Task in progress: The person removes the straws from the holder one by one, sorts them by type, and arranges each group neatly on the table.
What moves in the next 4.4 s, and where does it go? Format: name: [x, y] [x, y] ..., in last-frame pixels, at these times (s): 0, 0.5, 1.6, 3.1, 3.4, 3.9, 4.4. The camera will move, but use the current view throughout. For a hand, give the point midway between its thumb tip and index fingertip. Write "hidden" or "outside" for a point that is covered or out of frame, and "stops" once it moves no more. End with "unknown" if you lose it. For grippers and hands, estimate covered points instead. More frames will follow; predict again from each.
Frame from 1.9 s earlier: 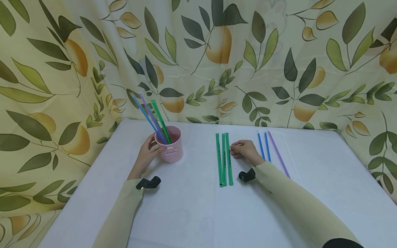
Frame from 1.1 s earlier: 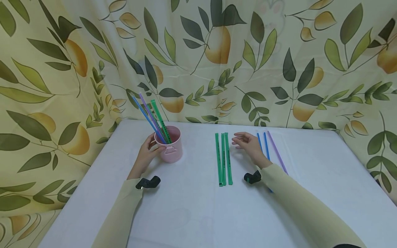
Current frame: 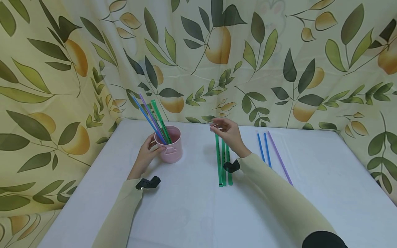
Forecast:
purple straw: [154, 119] [154, 119] [154, 119] [150, 120] [152, 116] [157, 105] [166, 102]
right hand: [218, 124] [194, 113] [161, 123] [158, 123] [159, 118] [163, 109] [170, 100]

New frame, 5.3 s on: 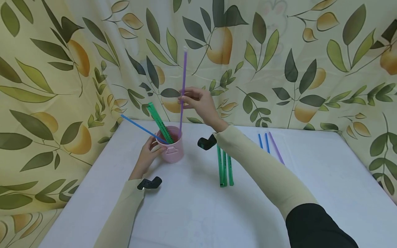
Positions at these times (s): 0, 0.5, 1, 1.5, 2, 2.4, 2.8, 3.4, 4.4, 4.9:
purple straw: [183, 93] [198, 98] [208, 115] [228, 126] [253, 135] [268, 140] [278, 145] [286, 151] [282, 157] [283, 159]
right hand: [188, 95] [202, 98] [213, 113] [232, 122] [256, 130] [271, 134] [283, 139] [289, 142] [286, 149] [286, 151]

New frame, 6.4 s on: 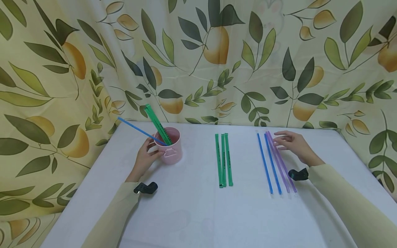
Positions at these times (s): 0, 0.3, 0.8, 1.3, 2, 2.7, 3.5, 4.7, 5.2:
blue straw: [141, 131] [141, 131] [141, 131] [141, 131] [141, 131] [141, 131] [141, 131] [147, 123] [150, 106]
right hand: [281, 136] [278, 131] [262, 130] [242, 126] [210, 120] [181, 118] [155, 129] [156, 126] [159, 110]

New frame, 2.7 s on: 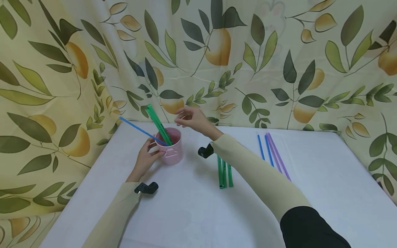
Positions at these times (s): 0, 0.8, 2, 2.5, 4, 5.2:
blue straw: [143, 131] [143, 131] [149, 123] [152, 106] [208, 112] [268, 133]
right hand: [182, 118] [156, 129] [157, 126] [160, 110] [213, 111] [272, 128]

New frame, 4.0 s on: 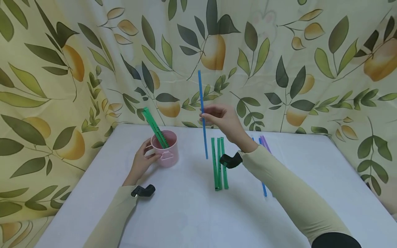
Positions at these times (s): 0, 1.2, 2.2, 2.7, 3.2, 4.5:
blue straw: [203, 115] [263, 134] [270, 154] [269, 158] [267, 161] [264, 164]
right hand: [209, 113] [266, 130] [274, 144] [271, 149] [270, 153] [270, 155]

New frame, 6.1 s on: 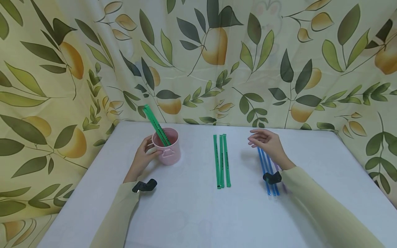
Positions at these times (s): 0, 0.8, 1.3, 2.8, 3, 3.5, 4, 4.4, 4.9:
green wrapped straw: [158, 126] [158, 126] [158, 126] [158, 126] [158, 126] [158, 126] [157, 125] [158, 120] [159, 113]
right hand: [256, 136] [227, 125] [207, 118] [171, 117] [168, 118] [164, 123] [163, 123] [163, 116] [163, 106]

